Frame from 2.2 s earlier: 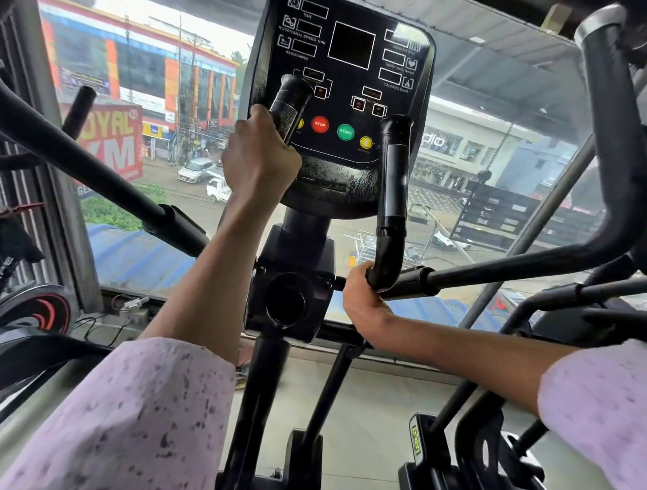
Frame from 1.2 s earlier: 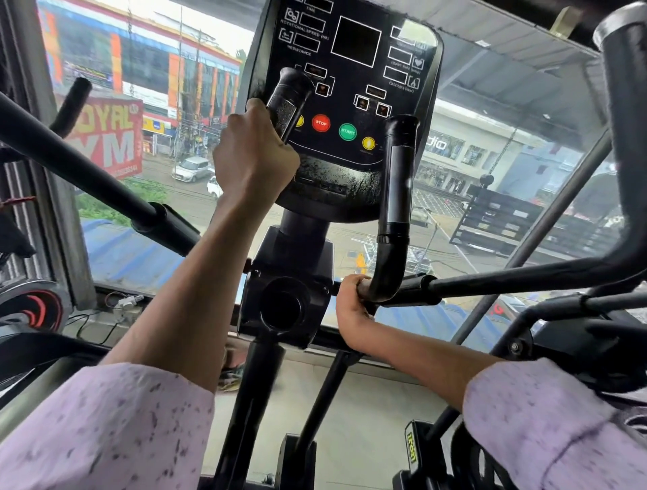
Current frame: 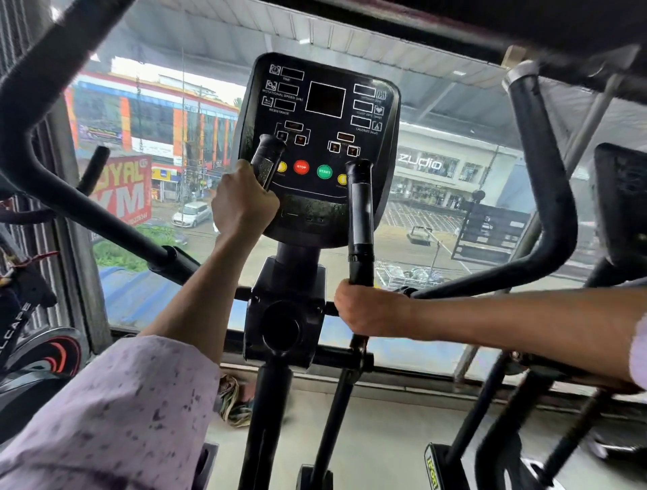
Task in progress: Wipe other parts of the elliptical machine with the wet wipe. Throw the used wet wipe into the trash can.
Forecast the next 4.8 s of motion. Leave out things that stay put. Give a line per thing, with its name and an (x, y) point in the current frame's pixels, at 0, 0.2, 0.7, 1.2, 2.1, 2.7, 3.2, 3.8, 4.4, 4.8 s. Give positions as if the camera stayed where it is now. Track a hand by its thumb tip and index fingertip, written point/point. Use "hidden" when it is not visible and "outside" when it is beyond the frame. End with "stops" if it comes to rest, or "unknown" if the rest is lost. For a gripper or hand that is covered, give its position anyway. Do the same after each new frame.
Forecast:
white wet wipe: hidden (351, 311) (339, 258) (315, 391) hidden hidden hidden hidden hidden hidden
left hand: (259, 192)/(250, 177) (258, 193)/(250, 178) (259, 197)/(250, 180) (260, 366)/(254, 348) unknown
right hand: (357, 306)/(365, 307) (349, 294)/(360, 287) (340, 283)/(337, 285) (310, 392)/(309, 389) unknown

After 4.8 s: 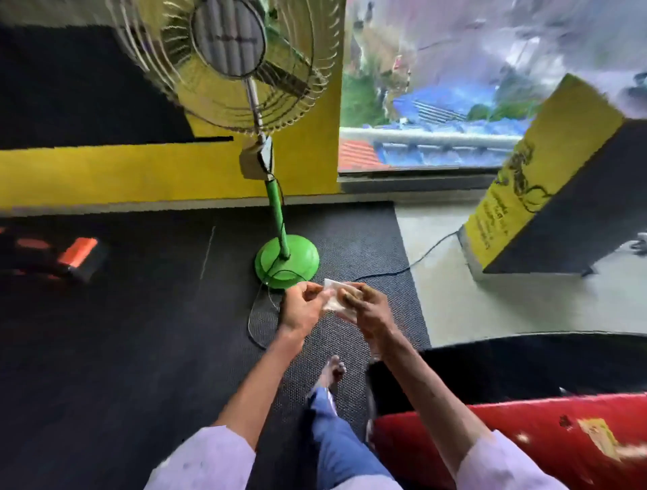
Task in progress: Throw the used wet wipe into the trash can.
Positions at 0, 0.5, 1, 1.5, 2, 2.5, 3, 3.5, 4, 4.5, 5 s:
white wet wipe: (340, 298) (527, 190) outside outside outside hidden hidden hidden hidden hidden hidden
left hand: (334, 287)/(331, 286) (518, 180)/(508, 185) outside outside outside unknown
right hand: (342, 288)/(343, 284) (525, 191)/(527, 185) outside outside outside unknown

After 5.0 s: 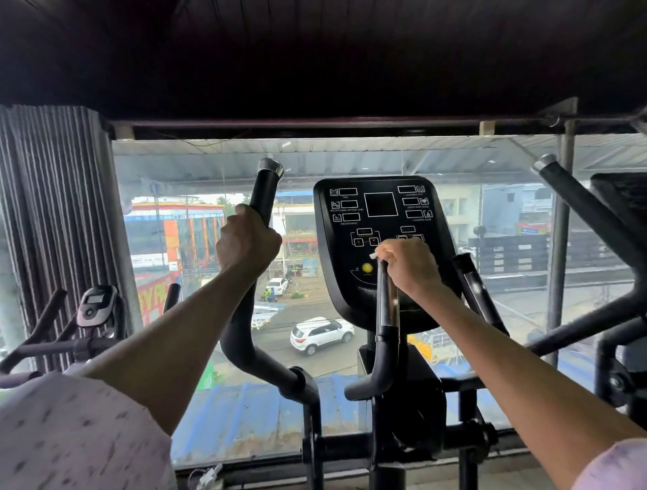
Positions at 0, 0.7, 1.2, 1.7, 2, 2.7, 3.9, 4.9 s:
white wet wipe: (376, 255) (391, 267) (398, 269) (400, 290) (401, 272) (390, 285) (380, 277) (377, 316)
right hand: (391, 253)/(382, 257) (370, 293)/(394, 271) (365, 274)/(395, 270) (379, 281)/(379, 290) (371, 283)/(392, 273) (363, 327)/(380, 279) (366, 305)/(373, 275) (365, 341)/(378, 309)

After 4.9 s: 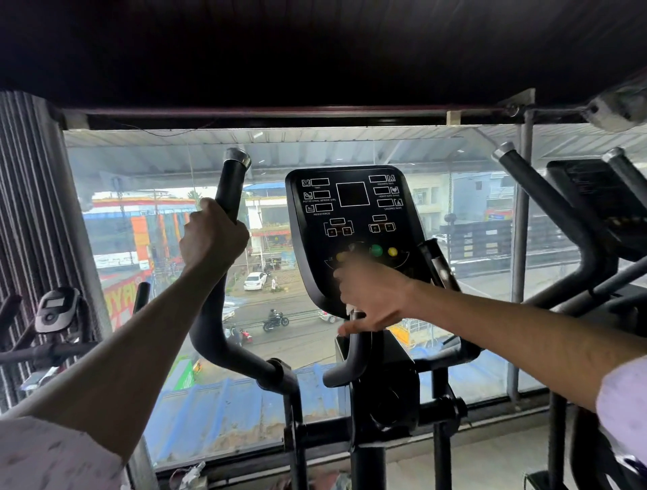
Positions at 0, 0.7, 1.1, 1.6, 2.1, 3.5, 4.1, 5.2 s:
white wet wipe: (351, 303) (363, 286) (363, 305) (371, 290) (374, 283) (349, 316) (373, 325) (375, 374)
left hand: (231, 222)/(213, 213) (231, 224)/(214, 214) (230, 224)/(213, 213) (230, 223)/(212, 214) (230, 222)/(212, 213) (231, 224)/(214, 214) (229, 224)/(211, 213) (390, 280)/(361, 290)
right hand: (339, 328)/(351, 296) (357, 328)/(346, 284) (361, 342)/(357, 289) (334, 314)/(369, 278) (396, 240)/(351, 265) (382, 274)/(339, 306) (369, 333)/(365, 324) (377, 380)/(366, 369)

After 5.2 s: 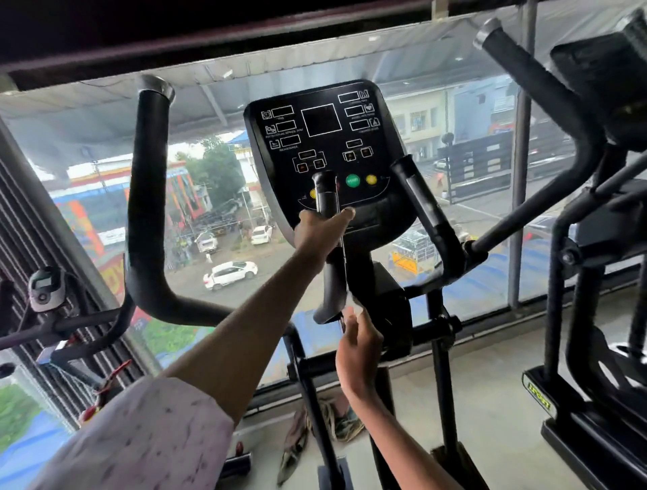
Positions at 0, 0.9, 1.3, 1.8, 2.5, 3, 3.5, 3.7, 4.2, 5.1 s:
white wet wipe: (353, 307) (341, 319) (330, 322) (326, 324) (322, 323) (327, 320) (337, 317) (335, 322) (327, 321) (327, 322)
left hand: (356, 208)/(331, 225) (337, 229)/(325, 222) stops
right hand: (354, 313)/(344, 303) (337, 328)/(340, 306) (323, 325)/(328, 306) (321, 333)/(323, 311) (322, 331)/(318, 311) (324, 334)/(324, 299) (331, 326)/(334, 301) (350, 295)/(330, 301) (360, 288)/(323, 300) (349, 302)/(325, 314)

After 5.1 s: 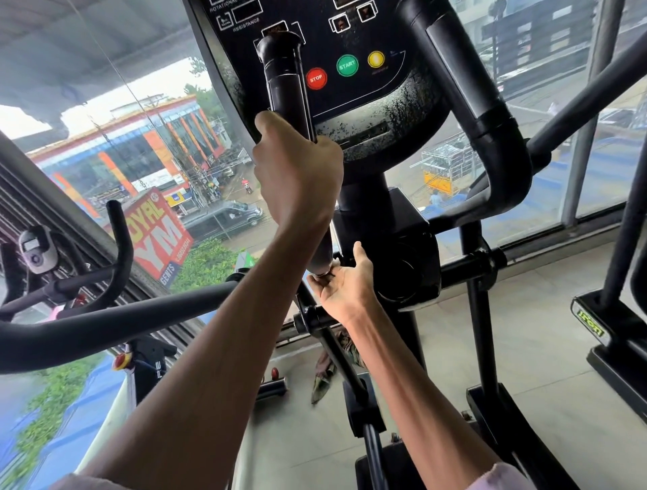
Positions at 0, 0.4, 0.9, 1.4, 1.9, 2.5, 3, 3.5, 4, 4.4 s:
white wet wipe: (327, 273) (323, 275) (329, 270) (344, 269) (357, 295) (297, 282) (299, 259) hidden hidden hidden
left hand: (310, 141)/(291, 131) (307, 140)/(292, 128) (307, 141)/(285, 127) (323, 129)/(282, 121) (296, 258)/(316, 279) (291, 279)/(288, 274) (302, 263)/(315, 259) (314, 263)/(327, 251) (304, 281)/(326, 255) (302, 280)/(317, 251)
right hand: (354, 245)/(324, 263) (326, 274)/(313, 267) (330, 272)/(310, 265) (339, 273)/(323, 266) (375, 286)/(358, 293) (296, 176)/(309, 200) (274, 147)/(306, 161) (282, 145)/(308, 159) (279, 145)/(307, 165) (270, 147)/(298, 166)

